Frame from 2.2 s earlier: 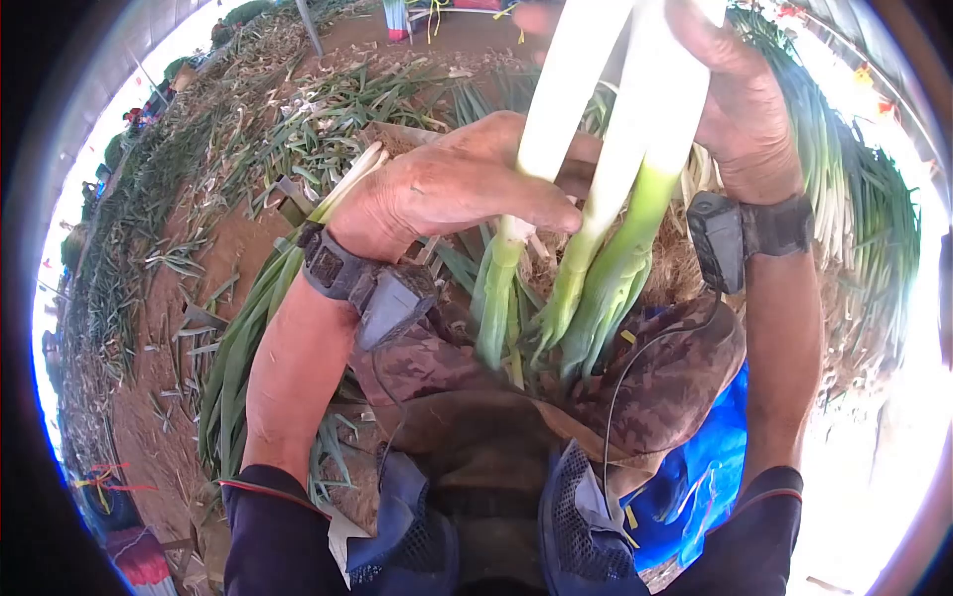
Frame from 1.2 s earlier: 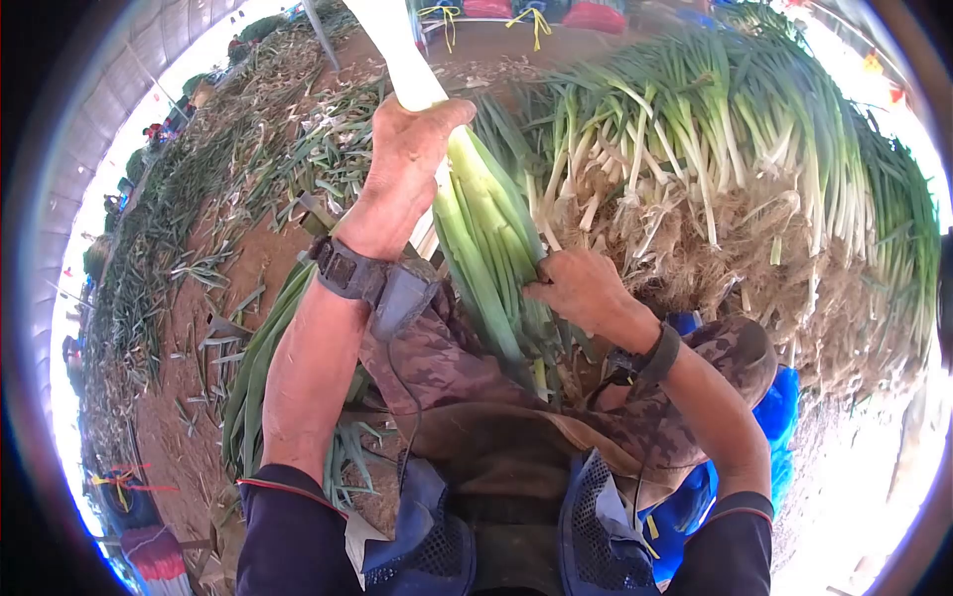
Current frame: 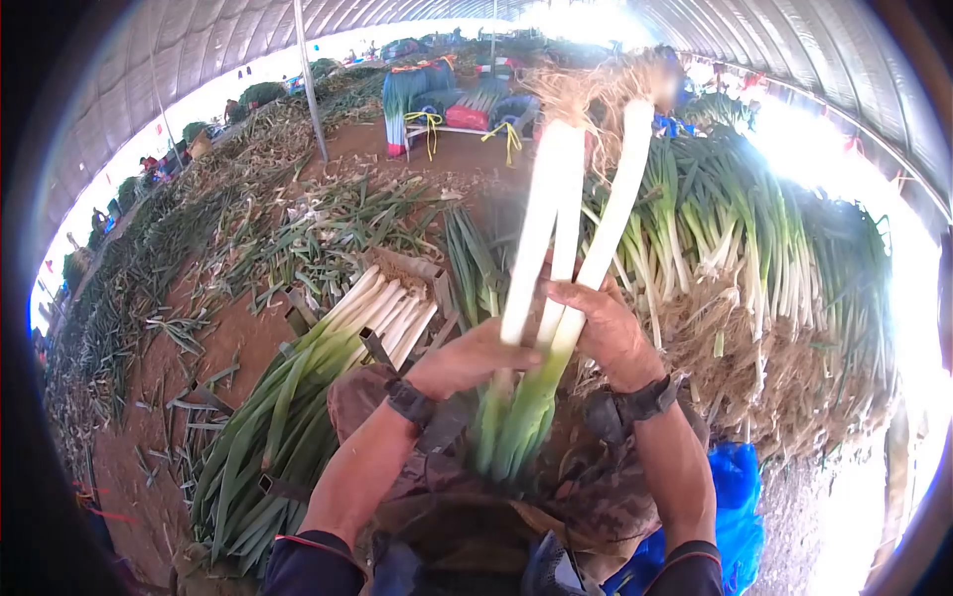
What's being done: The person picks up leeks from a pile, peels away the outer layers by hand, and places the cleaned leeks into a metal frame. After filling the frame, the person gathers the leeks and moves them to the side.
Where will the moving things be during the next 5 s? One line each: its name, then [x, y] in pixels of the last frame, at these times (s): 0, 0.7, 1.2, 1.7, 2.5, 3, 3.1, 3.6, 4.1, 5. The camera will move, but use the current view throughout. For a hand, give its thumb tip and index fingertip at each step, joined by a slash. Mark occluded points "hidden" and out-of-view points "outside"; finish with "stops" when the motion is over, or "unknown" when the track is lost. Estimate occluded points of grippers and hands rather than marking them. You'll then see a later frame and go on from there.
bunch of leeks: [543, 320] [533, 337] [543, 322] [405, 332] [350, 395] [143, 220] [109, 228] [207, 311] [336, 356] [348, 329]
left hand: [541, 357]/[553, 329] [532, 381]/[569, 355] [572, 367]/[536, 306] [388, 346]/[416, 283] [239, 404]/[214, 341] [110, 157]/[110, 114] unknown
right hand: [553, 286]/[537, 253] [528, 323]/[505, 283] [511, 284]/[527, 248] [621, 281]/[591, 253] [478, 470]/[492, 456] [536, 359]/[538, 329] [526, 348]/[527, 317] [453, 352]/[447, 327] [477, 333]/[475, 335] [405, 338]/[402, 341]

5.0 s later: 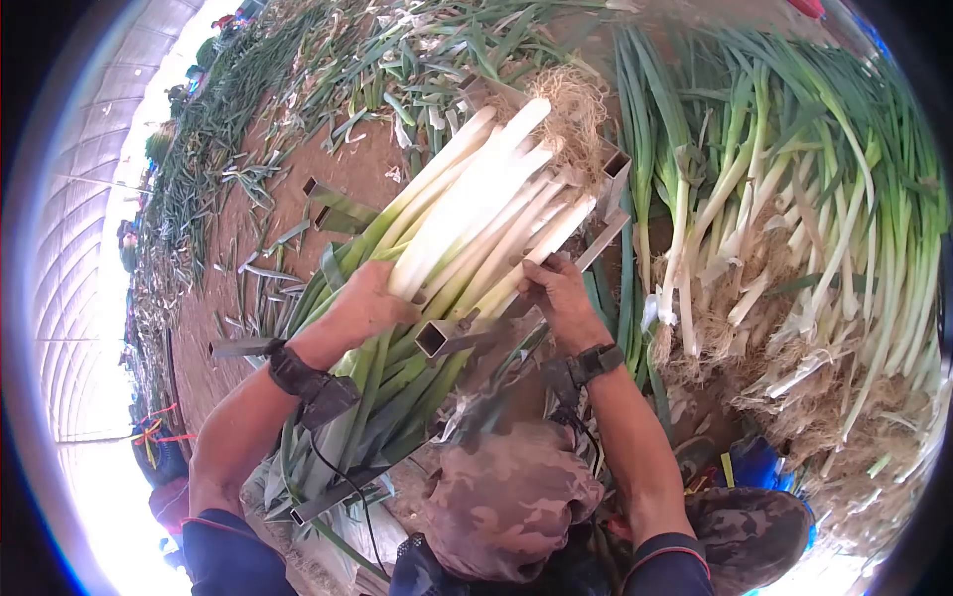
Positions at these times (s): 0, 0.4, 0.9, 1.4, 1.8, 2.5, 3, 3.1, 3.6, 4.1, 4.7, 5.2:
bunch of leeks: [410, 276] [483, 299] [481, 305] [488, 292] stops
bunch of leeks: hidden hidden hidden hidden hidden [910, 340] [910, 340] [910, 340] [872, 216] [903, 222] [891, 158] hidden
single leek with loose skin: hidden hidden hidden hidden hidden [823, 229] [823, 229] [823, 229] [823, 229] [823, 229] [823, 229] [754, 219]
left hand: [418, 312]/[423, 293] [488, 362]/[495, 301] [428, 394]/[425, 347] [449, 394]/[442, 343] [360, 472]/[361, 418] outside outside/[793, 584] [820, 493]/[839, 461] [790, 405]/[801, 389] [791, 408]/[783, 397] [811, 288]/[800, 290] [777, 158]/[763, 147]
right hand: [526, 264]/[521, 262] [549, 249]/[543, 257] [514, 246]/[552, 251] [536, 274]/[556, 260] [644, 315]/[655, 299] [685, 364]/[662, 367] [785, 343]/[822, 327] [814, 323]/[859, 316] [835, 272]/[868, 266] [871, 288]/[871, 281] [825, 285]/[812, 286] [743, 290]/[737, 282]

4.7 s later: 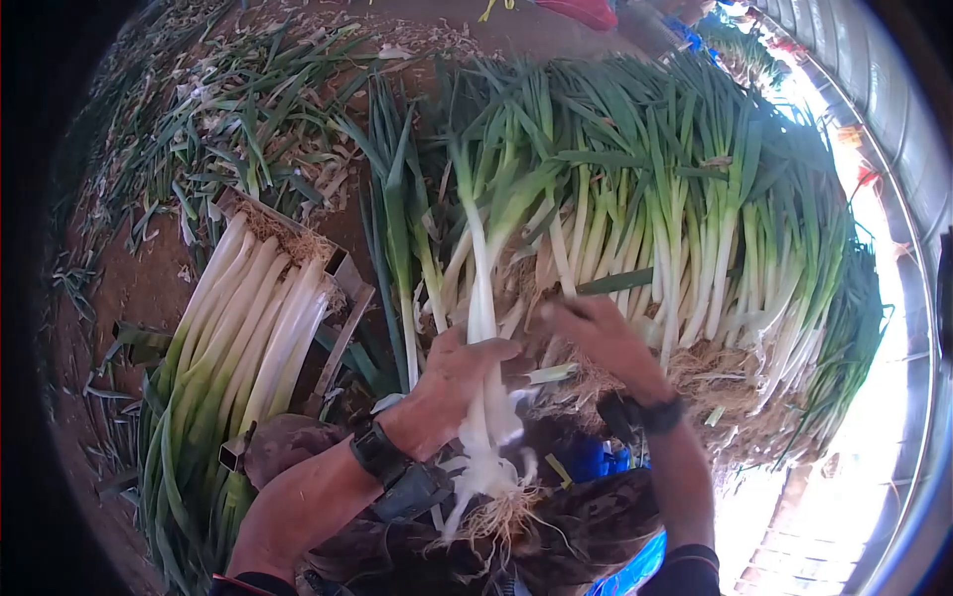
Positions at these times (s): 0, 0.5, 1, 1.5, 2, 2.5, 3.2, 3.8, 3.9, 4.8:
bunch of leeks: [481, 283] [385, 195] [383, 233] [505, 298] [521, 325] [526, 515] outside outside outside outside
single leek with loose skin: [557, 238] [497, 257] [468, 280] [489, 318] [494, 339] [530, 363] [608, 466] [511, 429] [547, 431] [606, 494]
left hand: [518, 340]/[519, 336] [430, 259]/[431, 240] [412, 259]/[417, 243] [488, 352]/[487, 339] [494, 362]/[486, 342] [490, 399]/[476, 371] [411, 445]/[417, 432] [416, 477]/[427, 453] [418, 506]/[432, 478] [479, 488]/[477, 475]
right hand: [544, 326]/[541, 322] [488, 331]/[485, 323] [477, 364]/[482, 346] [486, 382]/[502, 356] [491, 433]/[500, 404] [544, 410]/[522, 394] outside/[559, 552] [519, 512]/[510, 490] [560, 537]/[556, 510] outside/[627, 546]

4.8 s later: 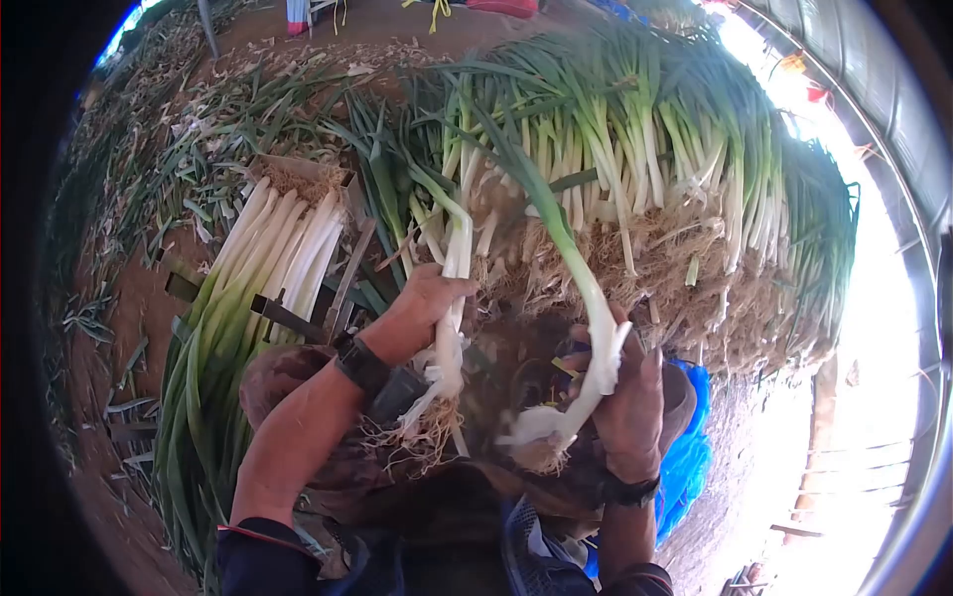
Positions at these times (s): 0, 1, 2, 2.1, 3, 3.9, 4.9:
bunch of leeks: [457, 253] [455, 235] [442, 240] [444, 236] [461, 217] [444, 217] [438, 216]
single leek with loose skin: [581, 276] [738, 324] [421, 17] [442, 38] [538, 157] hidden hidden
left hand: [472, 291]/[470, 289] [471, 304]/[483, 290] [468, 288]/[468, 287] [474, 281]/[470, 289] [487, 272]/[478, 270] [486, 287]/[469, 283] [485, 289]/[472, 288]
right hand: [652, 346]/[615, 308] [848, 346]/[855, 332] unknown

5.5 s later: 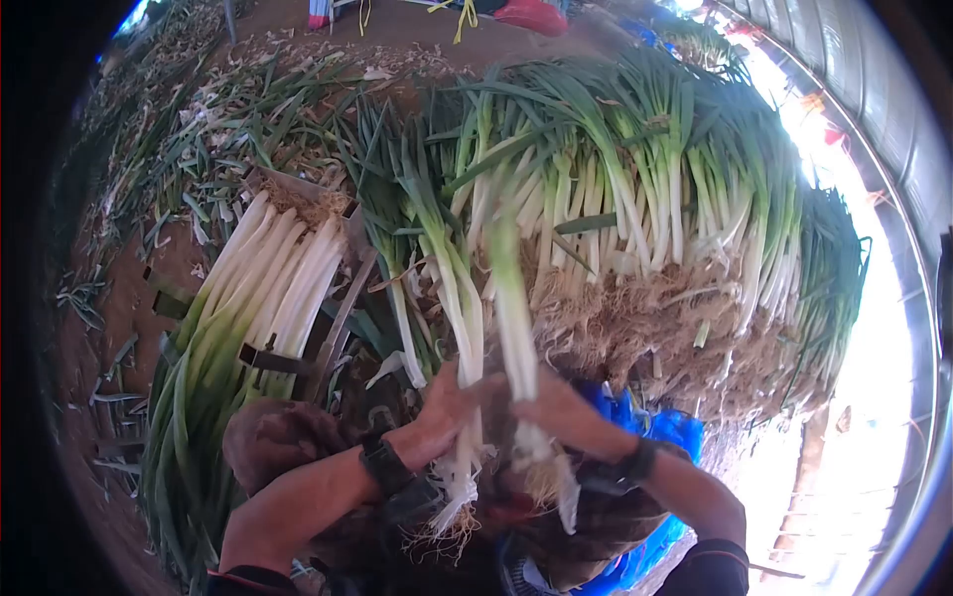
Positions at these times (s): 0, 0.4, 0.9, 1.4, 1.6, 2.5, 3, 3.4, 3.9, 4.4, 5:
bunch of leeks: [463, 305] [446, 369] [454, 433] [519, 560] [670, 483] [600, 415] [528, 458] [547, 484] [555, 456] [568, 442] [662, 479]
left hand: [494, 374]/[482, 373] [470, 426]/[470, 423] [449, 529]/[455, 498] outside/[517, 591] outside [594, 448]/[594, 391] [546, 526]/[548, 467] [549, 553]/[565, 496] [568, 515]/[564, 475] [566, 501]/[563, 455] [645, 524]/[664, 474]
right hand: [517, 402]/[516, 384] [459, 478]/[465, 444] [457, 480]/[456, 431] [509, 504]/[531, 433] [624, 396]/[651, 336] [765, 340]/[815, 300] [826, 300]/[822, 282] [674, 397]/[675, 337] [751, 378]/[772, 312] [868, 280]/[868, 263] [753, 430]/[699, 386]

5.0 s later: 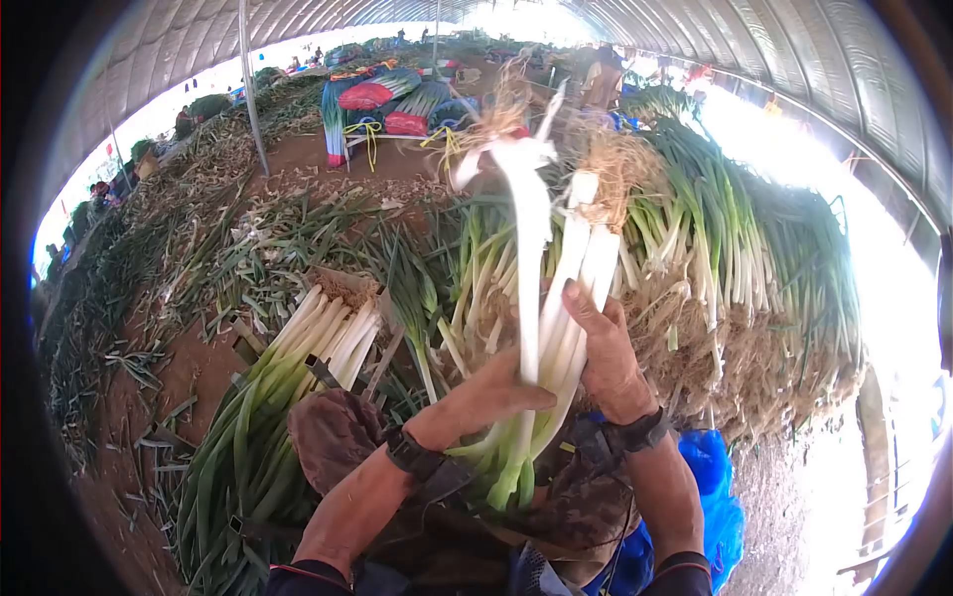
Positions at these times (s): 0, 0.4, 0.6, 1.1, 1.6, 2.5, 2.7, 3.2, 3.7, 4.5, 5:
bunch of leeks: [546, 350] [555, 338] [559, 335] [566, 351] [455, 287] [204, 355] [265, 354] [312, 370] [333, 368] stops
left hand: [557, 399]/[566, 365] [546, 382]/[548, 371] [528, 380]/[541, 365] [542, 408]/[563, 368] [481, 289]/[429, 237] [201, 378]/[189, 346] [262, 372]/[252, 351] [323, 390]/[301, 367] [308, 417]/[303, 400] [148, 461]/[146, 442] [353, 421]/[353, 400]
right hand: [569, 284]/[544, 284] [550, 307]/[542, 294] [569, 304]/[557, 296] [540, 307]/[530, 281] [538, 203]/[516, 171] [428, 302]/[431, 304] [435, 345]/[439, 344] [324, 339]/[324, 321] [331, 349]/[335, 332] [600, 301]/[603, 283] [531, 316]/[532, 304]

